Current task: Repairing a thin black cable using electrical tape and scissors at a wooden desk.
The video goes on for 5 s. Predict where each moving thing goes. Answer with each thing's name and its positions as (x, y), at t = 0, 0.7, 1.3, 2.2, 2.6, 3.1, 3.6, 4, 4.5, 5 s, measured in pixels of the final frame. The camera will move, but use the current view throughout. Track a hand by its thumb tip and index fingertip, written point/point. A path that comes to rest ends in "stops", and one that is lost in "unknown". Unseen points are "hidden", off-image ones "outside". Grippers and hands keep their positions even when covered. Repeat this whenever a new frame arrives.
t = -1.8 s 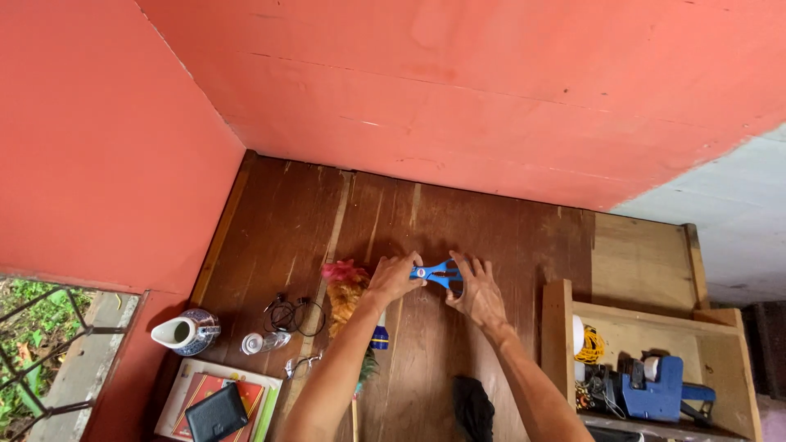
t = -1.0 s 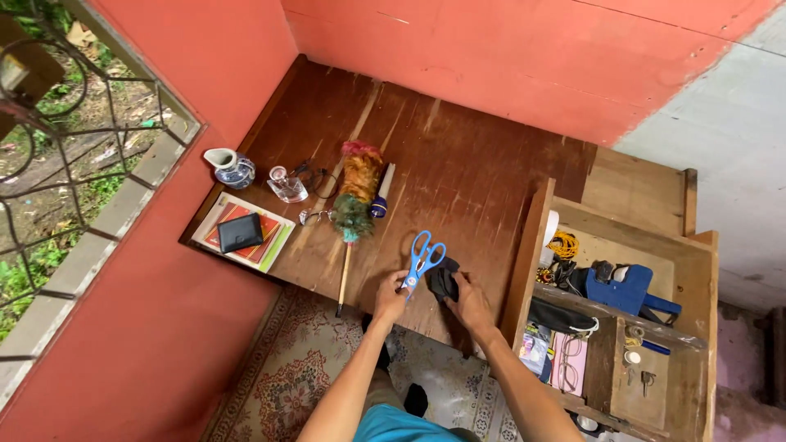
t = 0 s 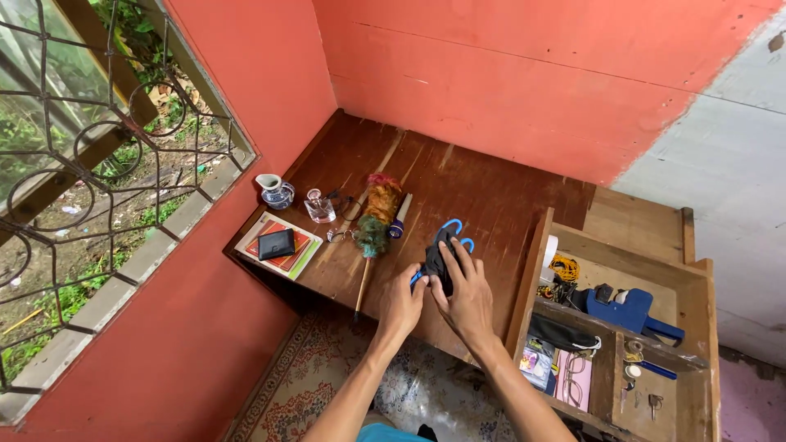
blue scissors: (442, 248) (440, 263) (433, 269) (430, 261) (436, 258) (435, 263) (434, 262) (435, 262) (432, 253) (434, 264)
black cloth: (440, 259) (458, 260) (451, 268) (494, 259) (458, 271) (477, 263) (462, 266) (461, 264) (443, 273) (468, 254)
right hand: (437, 278)/(442, 244) (455, 279)/(456, 245) (454, 276)/(455, 258) (494, 266)/(495, 241) (457, 275)/(457, 256) (473, 265)/(479, 247) (462, 274)/(462, 252) (460, 276)/(463, 255) (443, 291)/(438, 265) (466, 268)/(465, 241)

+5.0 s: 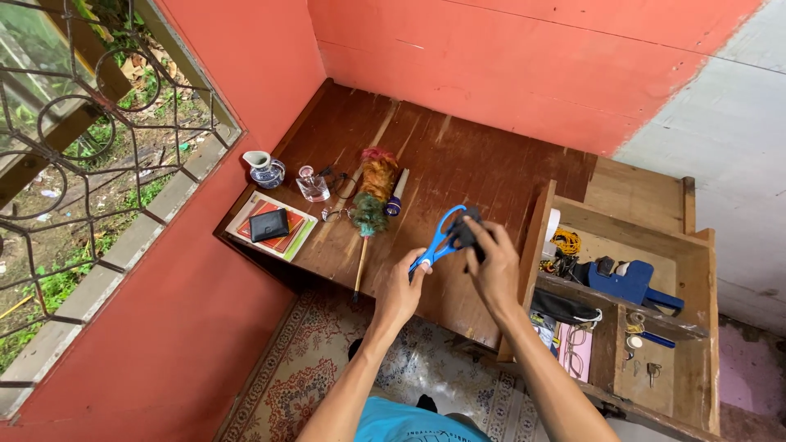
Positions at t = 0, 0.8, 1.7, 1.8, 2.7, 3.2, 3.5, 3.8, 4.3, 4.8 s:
blue scissors: (435, 244) (428, 251) (416, 236) (415, 249) (424, 258) (422, 254) (417, 248) (417, 247) (420, 248) (424, 240)
black cloth: (467, 232) (457, 239) (424, 255) (447, 237) (438, 241) (444, 246) (442, 243) (448, 247) (477, 230) (434, 252)
left hand: (427, 264)/(426, 251) (412, 261)/(420, 257) (409, 265)/(409, 249) (413, 270)/(412, 255) (419, 274)/(416, 263) (417, 271)/(415, 256) (412, 265)/(410, 254) (412, 267)/(412, 255) (413, 269)/(412, 259) (418, 265)/(415, 252)
right hand: (469, 248)/(466, 220) (462, 258)/(456, 230) (435, 272)/(423, 243) (450, 251)/(449, 223) (444, 256)/(442, 233) (446, 261)/(443, 234) (451, 265)/(443, 239) (455, 263)/(448, 239) (479, 237)/(482, 215) (437, 269)/(431, 244)

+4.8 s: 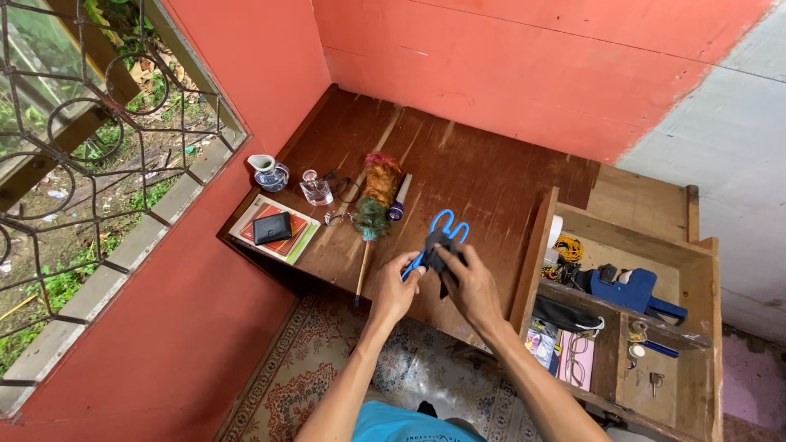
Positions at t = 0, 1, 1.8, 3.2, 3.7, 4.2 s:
blue scissors: (430, 243) (438, 245) (423, 250) (412, 244) (432, 254) (434, 251)
black cloth: (440, 255) (440, 261) (467, 245) (506, 241) (478, 239) (456, 246)
left hand: (423, 268)/(420, 255) (416, 261)/(423, 260) (414, 265)/(420, 258) (381, 243)/(386, 244) (393, 258)/(399, 254) (399, 258)/(410, 245)
right hand: (442, 273)/(436, 248) (444, 282)/(435, 256) (469, 253)/(472, 231) (493, 236)/(509, 229) (477, 237)/(480, 223) (454, 257)/(455, 236)

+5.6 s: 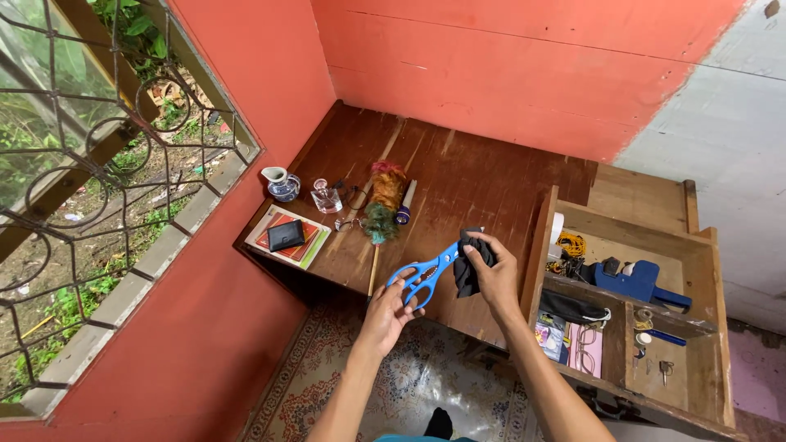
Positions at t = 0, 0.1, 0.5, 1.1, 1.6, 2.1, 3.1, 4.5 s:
blue scissors: (437, 264) (434, 271) (414, 317) (412, 340) (476, 318) (494, 291) (444, 248) (401, 229)
black cloth: (472, 262) (470, 263) (455, 292) (439, 332) (522, 289) (525, 277) (453, 262) (444, 219)
left hand: (401, 281)/(414, 273) (399, 290)/(413, 282) (375, 318)/(403, 331) (374, 343)/(412, 349) (437, 323)/(472, 332) (497, 317)/(483, 287) (438, 288)/(424, 252) (385, 261)/(382, 227)
right hand: (466, 248)/(466, 237) (465, 250)/(465, 239) (448, 280)/(453, 264) (434, 346)/(429, 319) (516, 298)/(517, 272) (521, 291)/(514, 267) (453, 277)/(444, 256) (438, 222)/(445, 205)

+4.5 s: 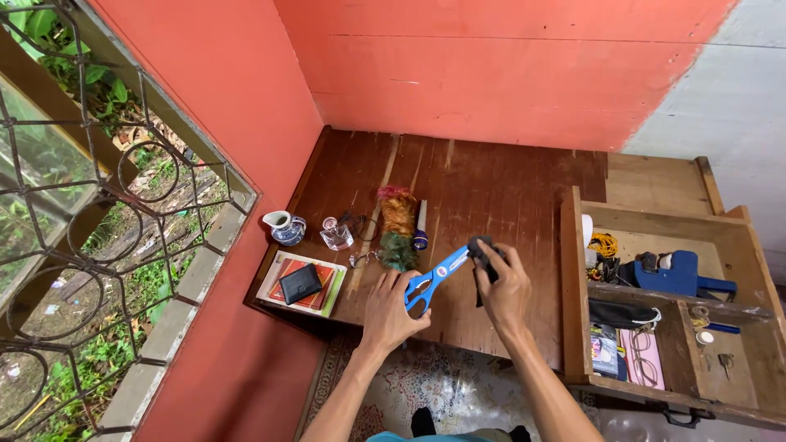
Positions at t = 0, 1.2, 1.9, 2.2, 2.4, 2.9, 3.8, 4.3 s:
blue scissors: (436, 274) (433, 268) (477, 277) (506, 286) (522, 292) (567, 301) (544, 312) (499, 295)
black cloth: (483, 257) (437, 281) (504, 267) (536, 266) (555, 268) (615, 273) (575, 321) (528, 297)
left hand: (426, 313)/(415, 276) (422, 310)/(410, 274) (485, 322)/(460, 288) (514, 320)/(500, 301) (523, 322)/(513, 306) (552, 327)/(554, 314) (534, 346)/(521, 314) (512, 347)/(476, 310)
right hand: (477, 261)/(482, 241) (436, 293)/(425, 270) (497, 275)/(489, 251) (526, 270)/(521, 245) (548, 276)/(537, 254) (605, 287)/(600, 261) (564, 308)/(560, 287) (519, 284)/(517, 268)

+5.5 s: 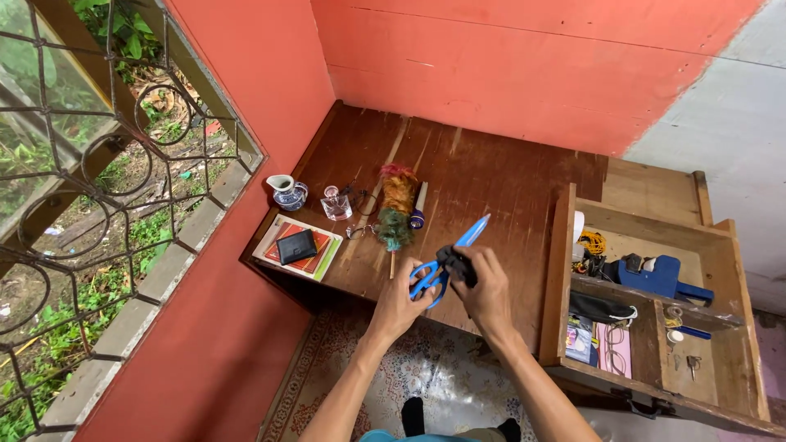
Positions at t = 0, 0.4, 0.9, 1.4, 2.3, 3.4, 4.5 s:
blue scissors: (447, 259) (441, 262) (441, 262) (462, 267) (559, 279) (568, 299) (563, 302)
black cloth: (457, 265) (458, 264) (461, 264) (507, 246) (574, 299) (605, 279) (596, 300)
left hand: (433, 288)/(423, 272) (431, 287)/(416, 272) (433, 285)/(415, 276) (450, 293)/(432, 285) (551, 308)/(529, 301) (553, 319)/(543, 320) (530, 315)/(546, 315)
right hand: (450, 272)/(458, 250) (454, 269)/(456, 245) (460, 269)/(459, 244) (505, 241)/(506, 222) (571, 302)/(566, 280) (597, 278)/(594, 259) (590, 306)/(578, 280)

